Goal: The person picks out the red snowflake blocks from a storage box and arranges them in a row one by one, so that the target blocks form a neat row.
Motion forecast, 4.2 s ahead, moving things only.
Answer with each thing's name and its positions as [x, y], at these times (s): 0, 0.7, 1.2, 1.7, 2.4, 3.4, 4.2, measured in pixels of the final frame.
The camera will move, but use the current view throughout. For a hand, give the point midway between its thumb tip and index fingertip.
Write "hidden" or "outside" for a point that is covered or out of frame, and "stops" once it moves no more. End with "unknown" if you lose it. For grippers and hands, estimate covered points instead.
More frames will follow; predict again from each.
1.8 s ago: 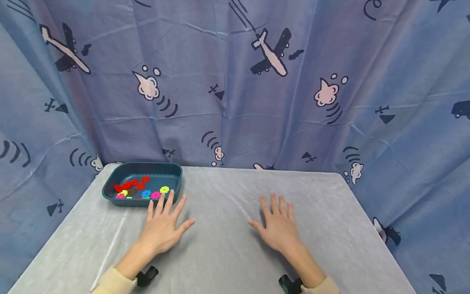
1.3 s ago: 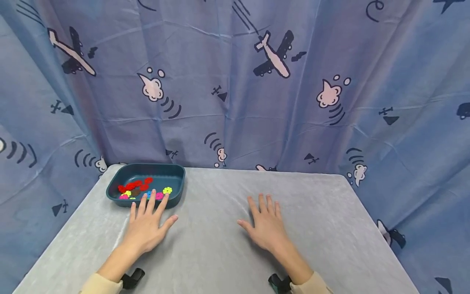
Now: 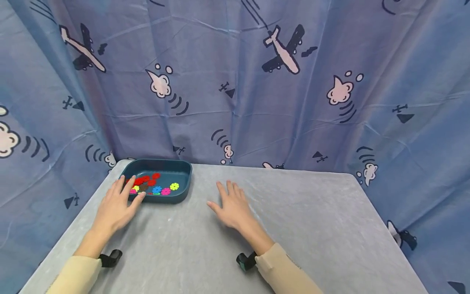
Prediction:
dark teal storage box: [155, 180] [155, 180] [156, 180] [156, 180] [170, 178] [201, 188] [217, 206]
red snowflake block: hidden hidden hidden hidden [163, 192] [194, 206] [208, 223]
red snowflake block: [152, 183] [152, 183] [152, 183] [152, 183] [165, 180] [194, 191] [208, 207]
red snowflake block: [156, 176] [156, 176] [156, 176] [156, 176] [169, 173] [197, 183] [211, 199]
left hand: [148, 185] [136, 176] [141, 177] [139, 177] [148, 177] [178, 188] [194, 204]
right hand: [221, 191] [205, 180] [194, 182] [193, 182] [208, 181] [241, 194] [257, 214]

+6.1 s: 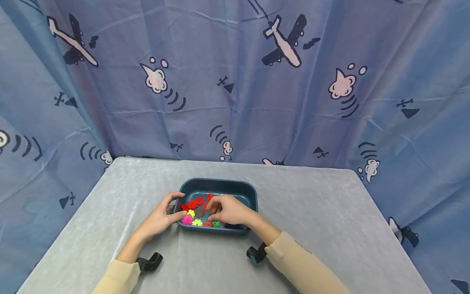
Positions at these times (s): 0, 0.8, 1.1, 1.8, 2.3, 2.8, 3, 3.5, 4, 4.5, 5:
red snowflake block: [209, 224] [208, 223] [208, 222] [208, 217] [214, 207] [235, 193] [244, 188] [262, 183] [264, 191] stops
right hand: [216, 216] [217, 222] [216, 221] [217, 214] [222, 207] [243, 193] [253, 187] [271, 184] [273, 190] stops

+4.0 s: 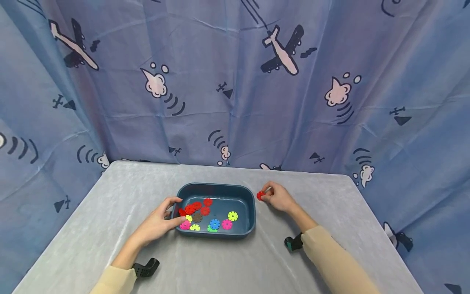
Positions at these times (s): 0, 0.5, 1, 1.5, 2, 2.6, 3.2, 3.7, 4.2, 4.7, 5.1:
right hand: [270, 194] [270, 194] [270, 193] [270, 193] [270, 193] [270, 193] [270, 192] [270, 191] [271, 190] [256, 183] [235, 186]

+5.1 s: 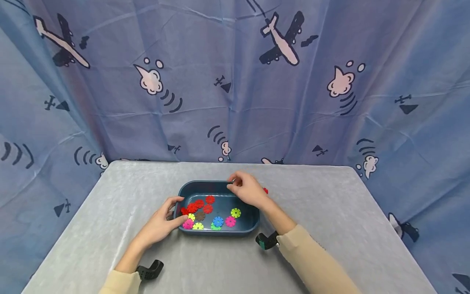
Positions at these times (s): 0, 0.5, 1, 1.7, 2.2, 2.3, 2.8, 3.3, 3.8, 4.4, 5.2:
red snowflake block: [208, 209] [208, 209] [208, 209] [209, 209] [211, 206] [211, 206] [218, 200] [240, 191] [262, 184] [274, 188] [272, 193]
right hand: [236, 184] [219, 199] [215, 208] [218, 208] [219, 204] [220, 203] [227, 199] [250, 190] [272, 184] [284, 188] [282, 190]

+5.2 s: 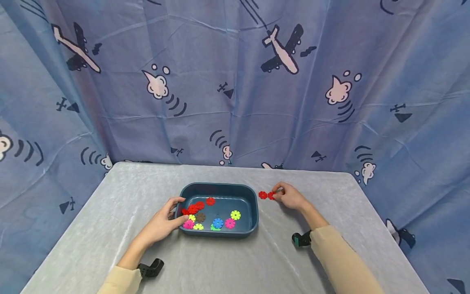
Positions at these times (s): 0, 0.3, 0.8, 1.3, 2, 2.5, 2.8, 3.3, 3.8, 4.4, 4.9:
right hand: [281, 193] [282, 192] [273, 187] [251, 186] [223, 194] [220, 198] [219, 200] [219, 203] [220, 206] [221, 205] [223, 203]

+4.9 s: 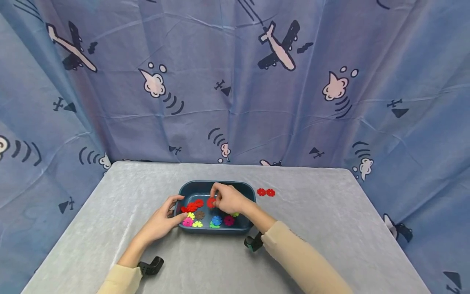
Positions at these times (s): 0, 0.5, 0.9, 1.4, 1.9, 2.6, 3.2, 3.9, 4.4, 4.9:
red snowflake block: [212, 203] [223, 197] [241, 190] [265, 184] [278, 188] [280, 194] stops
right hand: [221, 200] [233, 195] [251, 187] [275, 182] [288, 187] [289, 191] [290, 191] [277, 184] [253, 184] [229, 187]

